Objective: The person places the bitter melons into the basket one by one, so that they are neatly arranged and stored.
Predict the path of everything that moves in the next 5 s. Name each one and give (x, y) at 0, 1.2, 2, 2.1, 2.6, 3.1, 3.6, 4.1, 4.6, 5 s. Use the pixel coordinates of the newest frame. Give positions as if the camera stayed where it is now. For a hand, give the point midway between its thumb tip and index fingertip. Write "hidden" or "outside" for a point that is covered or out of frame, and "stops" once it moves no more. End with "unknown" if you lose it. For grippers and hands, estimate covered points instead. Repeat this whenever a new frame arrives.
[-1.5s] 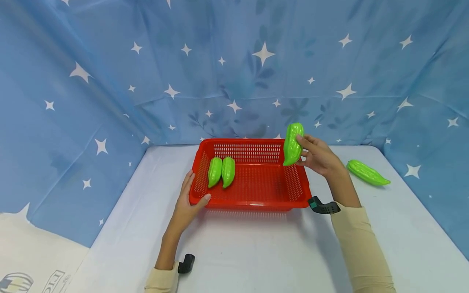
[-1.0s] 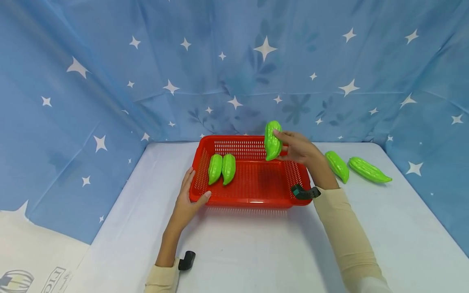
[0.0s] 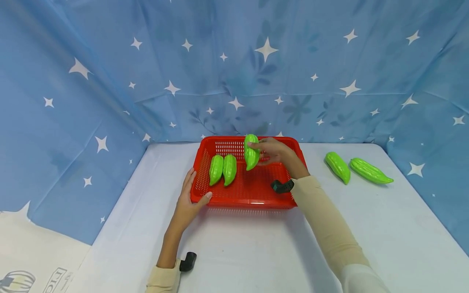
green toy bitter melon: (251, 151) (244, 171) stops
right hand: (253, 147) (247, 164) (246, 164) (246, 164) (247, 164) (247, 164) (247, 165) (253, 164) (267, 147) (316, 146)

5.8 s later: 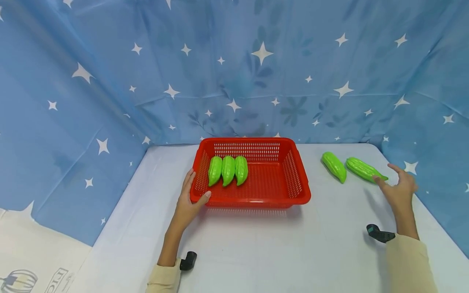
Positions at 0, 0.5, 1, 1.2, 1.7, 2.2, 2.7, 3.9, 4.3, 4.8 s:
green toy bitter melon: (366, 170) (366, 170) (365, 170) (365, 171) (366, 170) (367, 170) (369, 167) (373, 160) (368, 157) (356, 153)
right hand: (387, 170) (380, 173) (378, 173) (377, 172) (378, 173) (381, 172) (382, 172) (373, 159) (367, 155) (365, 145)

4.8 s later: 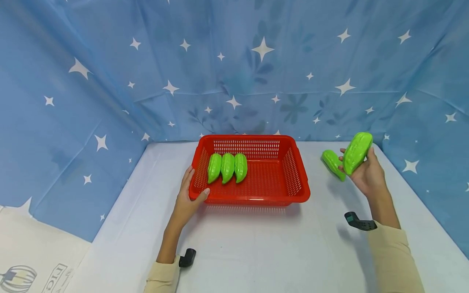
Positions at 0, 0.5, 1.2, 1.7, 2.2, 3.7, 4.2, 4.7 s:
green toy bitter melon: (357, 152) (341, 152) (333, 147) (319, 145) (297, 142) (258, 162) (259, 168) (257, 171)
right hand: (366, 144) (352, 147) (341, 144) (324, 140) (301, 135) (260, 158) (262, 162) (258, 168)

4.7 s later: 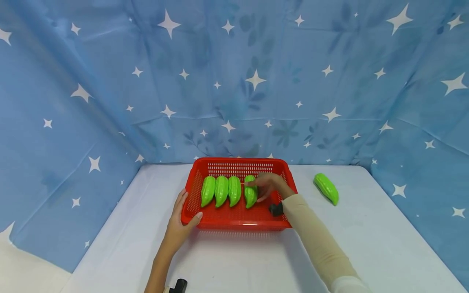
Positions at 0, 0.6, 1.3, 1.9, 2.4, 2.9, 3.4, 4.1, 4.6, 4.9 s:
right hand: (252, 188) (249, 188) (250, 186) (251, 185) (250, 186) (251, 185) (251, 185) (260, 170) (294, 156) (325, 159)

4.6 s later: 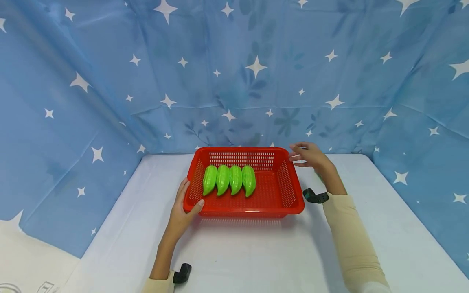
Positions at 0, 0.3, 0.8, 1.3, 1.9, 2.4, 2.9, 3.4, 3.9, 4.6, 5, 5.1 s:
green toy bitter melon: (328, 176) (328, 176) (328, 176) (328, 176) (328, 177) (327, 176) (326, 175) (328, 175) (329, 172) (325, 166) (316, 158) (312, 157)
right hand: (295, 146) (326, 148) (349, 165) (340, 174) (343, 172) (341, 173) (338, 173) (341, 173) (341, 172) (336, 165) (326, 156) (322, 155)

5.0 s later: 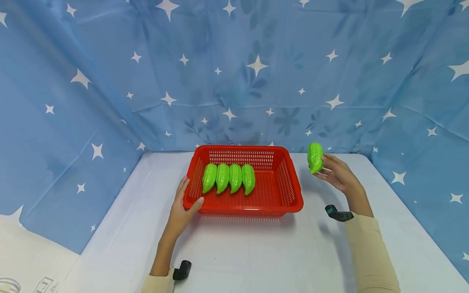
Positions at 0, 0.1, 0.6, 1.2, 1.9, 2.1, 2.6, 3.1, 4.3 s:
green toy bitter melon: (315, 157) (311, 156) (284, 157) (266, 167) (262, 174) (262, 175) (262, 178) stops
right hand: (325, 155) (321, 154) (294, 153) (271, 164) (266, 173) (265, 173) stops

